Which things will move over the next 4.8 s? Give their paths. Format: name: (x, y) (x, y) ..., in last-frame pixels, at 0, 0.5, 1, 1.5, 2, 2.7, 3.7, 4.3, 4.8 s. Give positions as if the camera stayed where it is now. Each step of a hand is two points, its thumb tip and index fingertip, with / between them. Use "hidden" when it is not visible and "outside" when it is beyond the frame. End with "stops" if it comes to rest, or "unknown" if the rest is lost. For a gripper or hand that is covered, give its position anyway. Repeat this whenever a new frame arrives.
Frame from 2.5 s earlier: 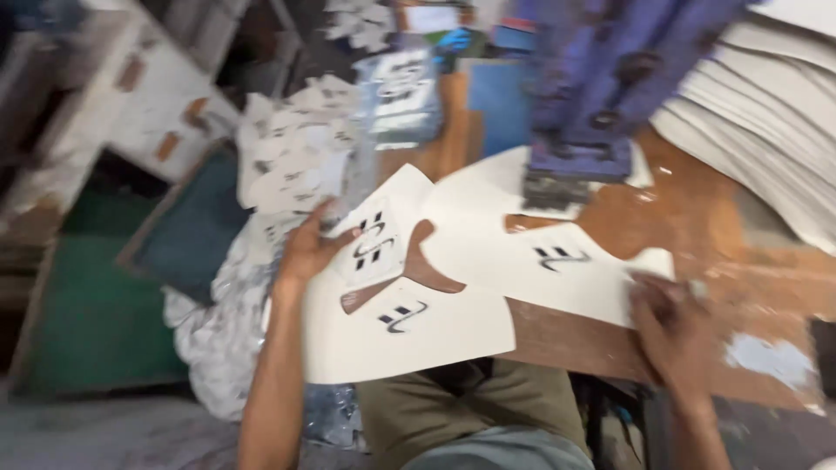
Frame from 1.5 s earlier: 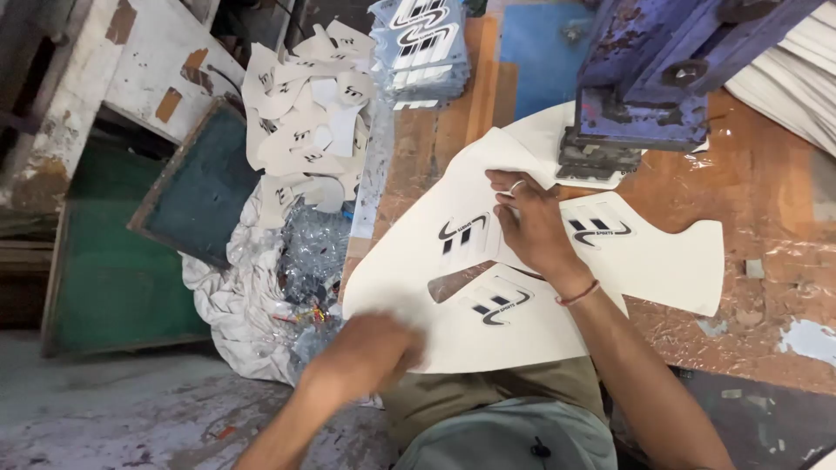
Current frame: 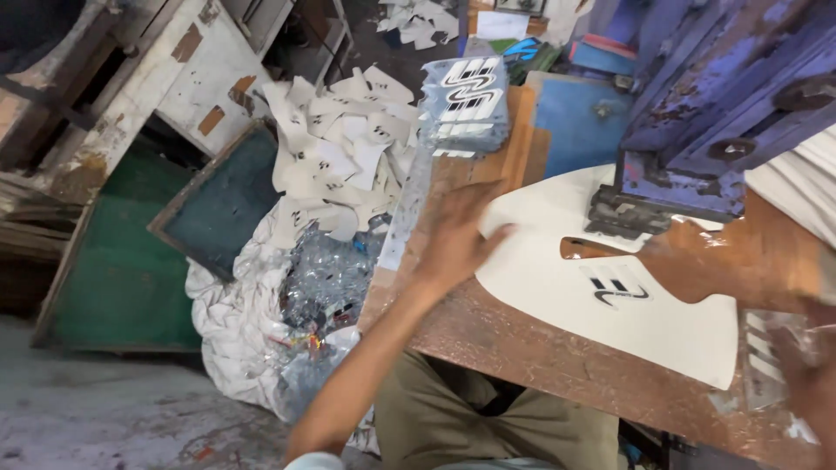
white shoe upper with logo: (549, 255) (489, 303) (373, 342) (377, 318) stops
white shoe upper with logo: hidden outside outside (617, 298) (554, 330) (562, 280) (555, 273) (522, 232) (529, 262)
clear logo transfer sheet: (771, 359) (775, 374) (767, 389) (767, 389) (767, 389) (767, 389) (824, 432) (534, 296) (595, 246)
clear logo transfer sheet: hidden (541, 238) (417, 269) (422, 266) (428, 262) stops
left hand: (514, 229)/(501, 181) (526, 224)/(512, 193) (398, 257)/(362, 221) (493, 213)/(516, 195) (555, 312)/(541, 236) (555, 262)/(549, 213) (557, 298)/(559, 245) (553, 291)/(562, 243) (559, 286)/(561, 243)
right hand: (767, 315)/(773, 309) (772, 347)/(785, 356) outside (627, 420)/(621, 396) (627, 333)/(668, 285) (687, 320)/(728, 302) outside (573, 296)/(567, 280) (640, 236)/(640, 232)

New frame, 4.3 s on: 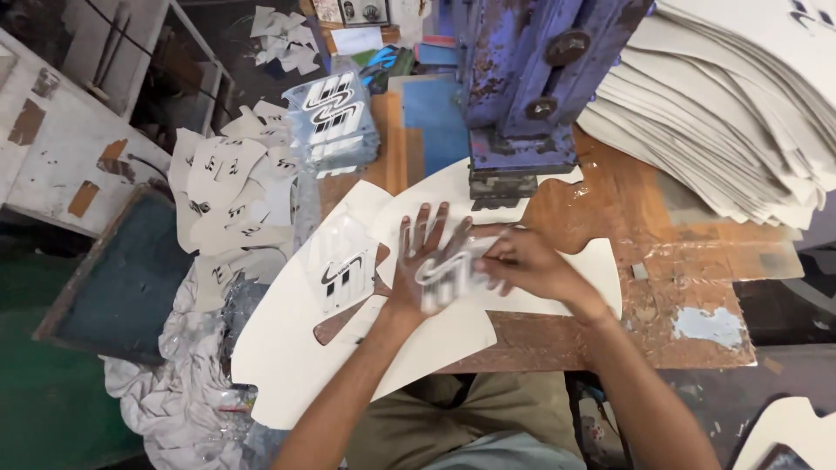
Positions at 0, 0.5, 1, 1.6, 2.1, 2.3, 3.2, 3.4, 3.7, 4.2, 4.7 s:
white shoe upper with logo: (300, 352) (300, 352) (300, 352) (300, 352) (300, 352) (300, 352) (300, 352) (300, 352) (320, 350) (359, 362) (360, 364)
white shoe upper with logo: (425, 215) (433, 242) (434, 241) (438, 241) (440, 241) (444, 240) (456, 237) (457, 239) (428, 246) stops
clear logo transfer sheet: (451, 274) (500, 209) (501, 205) (496, 210) stops
clear logo transfer sheet: (344, 272) (344, 272) (344, 272) (344, 272) (344, 272) (344, 272) (344, 272) (344, 272) (343, 268) (390, 268) (547, 423)
left hand: (470, 263)/(464, 216) (472, 258)/(463, 216) (470, 256)/(461, 215) (473, 255)/(440, 194) (473, 251)/(455, 203) (474, 249)/(457, 205) (474, 250)/(458, 206) (475, 253)/(459, 209) (352, 233)/(322, 198) (379, 248)/(362, 216) (383, 240)/(392, 228)
right hand: (483, 263)/(476, 249) (536, 190)/(535, 187) (546, 169)/(541, 172) (545, 188)/(544, 176) (532, 204)/(530, 189) (531, 204)/(528, 188) (531, 204)/(531, 189) (533, 205)/(531, 189) (551, 237)/(552, 212) (408, 251)/(406, 215) (587, 419)/(577, 410)

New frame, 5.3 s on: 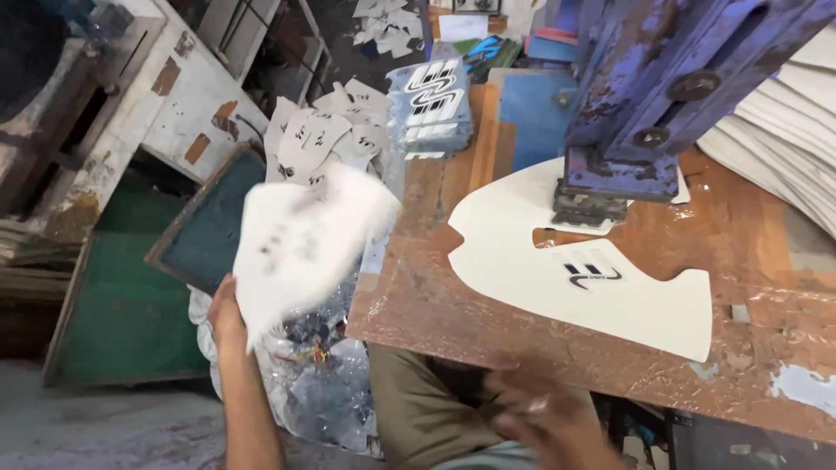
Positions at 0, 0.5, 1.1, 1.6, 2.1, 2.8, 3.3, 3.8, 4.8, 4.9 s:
white shoe upper with logo: (307, 248) (313, 145) stops
white shoe upper with logo: (516, 248) (516, 248) (516, 248) (500, 260) (381, 327) (358, 319) stops
white shoe upper with logo: hidden hidden hidden outside outside (521, 330) (514, 258) (524, 255) (508, 246) (511, 247)
clear logo transfer sheet: (584, 226) (584, 226) (584, 226) (584, 226) (434, 255) (414, 252) stops
clear logo transfer sheet: (432, 95) (428, 84) (579, 298) (773, 349) (773, 349) (773, 349) (773, 349) (775, 336) (569, 225) (566, 228)
left hand: (254, 273)/(257, 264) (439, 117)/(418, 79) (549, 347)/(564, 327) (527, 197)/(509, 171) (392, 255)/(374, 238) (540, 325)/(521, 242) (529, 239)/(510, 180) (536, 250)/(521, 208) (541, 265)/(523, 213) (541, 264)/(528, 217)
right hand: (504, 419)/(496, 383) (664, 334)/(668, 321) (632, 321)/(610, 312) (827, 331)/outside outside (602, 395)/(608, 382) (612, 239)/(643, 213) (724, 319)/(762, 315) (598, 224)/(601, 222) (601, 226)/(605, 216)

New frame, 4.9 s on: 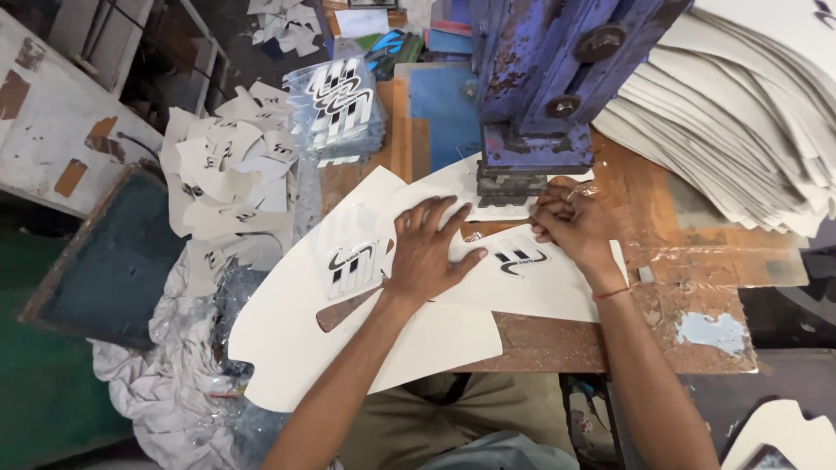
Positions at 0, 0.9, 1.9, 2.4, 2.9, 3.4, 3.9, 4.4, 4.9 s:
white shoe upper with logo: (300, 339) (300, 339) (318, 354) (373, 361) (376, 359) (242, 264) (222, 157) stops
white shoe upper with logo: (451, 242) (469, 230) (453, 244) (453, 244) (453, 244) (453, 244) (453, 244) (453, 244) (455, 255)
clear logo transfer sheet: (350, 255) (350, 255) (329, 264) (411, 274) (625, 355) hidden hidden hidden hidden
clear logo transfer sheet: (337, 95) (337, 95) (337, 95) (337, 95) (337, 95) (337, 95) (344, 82) (520, 275) (699, 299)
left hand: (484, 251)/(465, 206) (485, 252)/(470, 206) (311, 258)/(288, 251) (400, 241)/(389, 212) (424, 270)/(412, 229) (179, 303)/(176, 293) (364, 122)/(343, 86) (478, 313)/(503, 286) (464, 185)/(447, 170)
right hand: (534, 206)/(537, 195) (536, 206)/(539, 193) (567, 297)/(569, 279) (424, 245)/(422, 236) (669, 379)/(647, 370) (483, 404)/(472, 379) (600, 302)/(601, 290) (559, 288)/(550, 276) (759, 250)/(797, 228)

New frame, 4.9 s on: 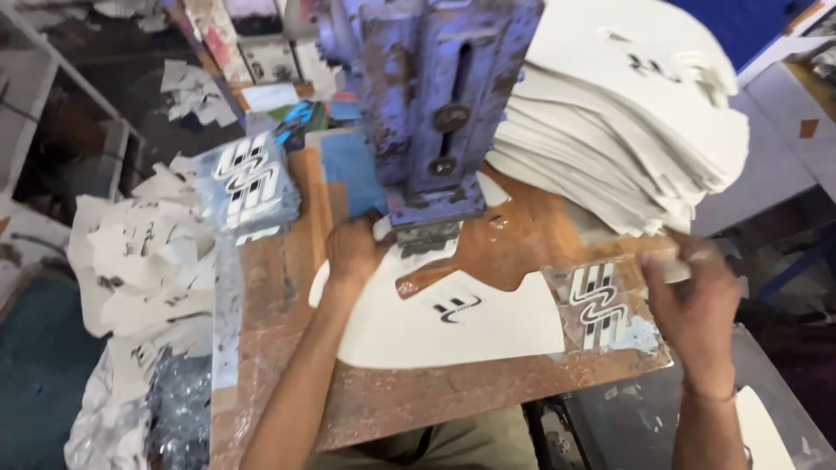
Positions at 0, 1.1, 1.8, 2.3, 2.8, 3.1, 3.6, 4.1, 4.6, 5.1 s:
white shoe upper with logo: (385, 303) (240, 421) (240, 421) (240, 421) (240, 421) (240, 421) (240, 421) (240, 421) (240, 421) (281, 451)
white shoe upper with logo: (634, 59) (406, 363) (381, 300) (394, 293) (392, 305) (386, 294) (391, 291) (390, 289) (381, 293) (381, 293)
clear logo transfer sheet: (425, 251) (425, 251) (425, 251) (425, 251) (425, 251) (425, 251) (425, 251) (425, 251) (425, 251) (264, 358)
clear logo transfer sheet: (597, 307) (597, 307) (597, 307) (664, 324) (429, 285) (435, 255) stops
left hand: (397, 234)/(380, 222) (406, 327)/(387, 278) (410, 273)/(380, 214) (421, 299)/(406, 262) (418, 304)/(404, 265) (422, 297)/(396, 255) (423, 295)/(401, 253) (423, 295)/(402, 253) (378, 291)/(357, 250) (256, 352)/(237, 336)
right hand: (641, 258)/(664, 235) (487, 425)/(477, 410) (476, 254)/(491, 220) (691, 334)/(691, 342) (469, 286)/(463, 263) (464, 246)/(467, 240) (465, 248)/(470, 232) (465, 248)/(468, 234) (471, 260)/(471, 238) (479, 333)/(479, 316)

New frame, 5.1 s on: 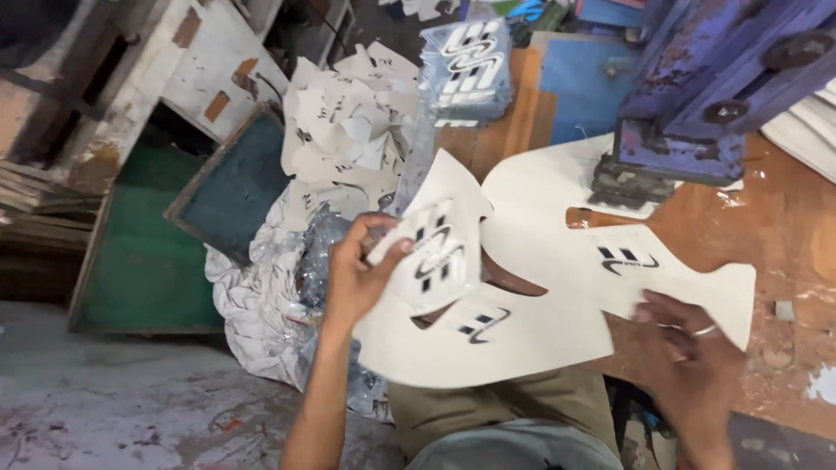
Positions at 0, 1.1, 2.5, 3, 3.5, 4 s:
white shoe upper with logo: (411, 337) (451, 311) (419, 101) stops
white shoe upper with logo: (549, 228) (549, 228) (538, 234) (515, 265) (390, 303) (386, 281)
white shoe upper with logo: outside outside outside outside outside (541, 312)
clear logo transfer sheet: (434, 251) hidden (828, 333) outside stops
clear logo transfer sheet: (620, 209) (620, 209) (620, 209) (584, 211) (440, 236) (445, 217)
left hand: (409, 242)/(397, 221) (444, 354)/(443, 353) (525, 179)/(509, 138) (537, 194)/(511, 175) (417, 244)/(387, 201) (541, 250)/(541, 214)
right hand: (643, 316)/(650, 298) (533, 231)/(531, 200) (759, 327)/(776, 322) outside outside (589, 424)/(583, 401)

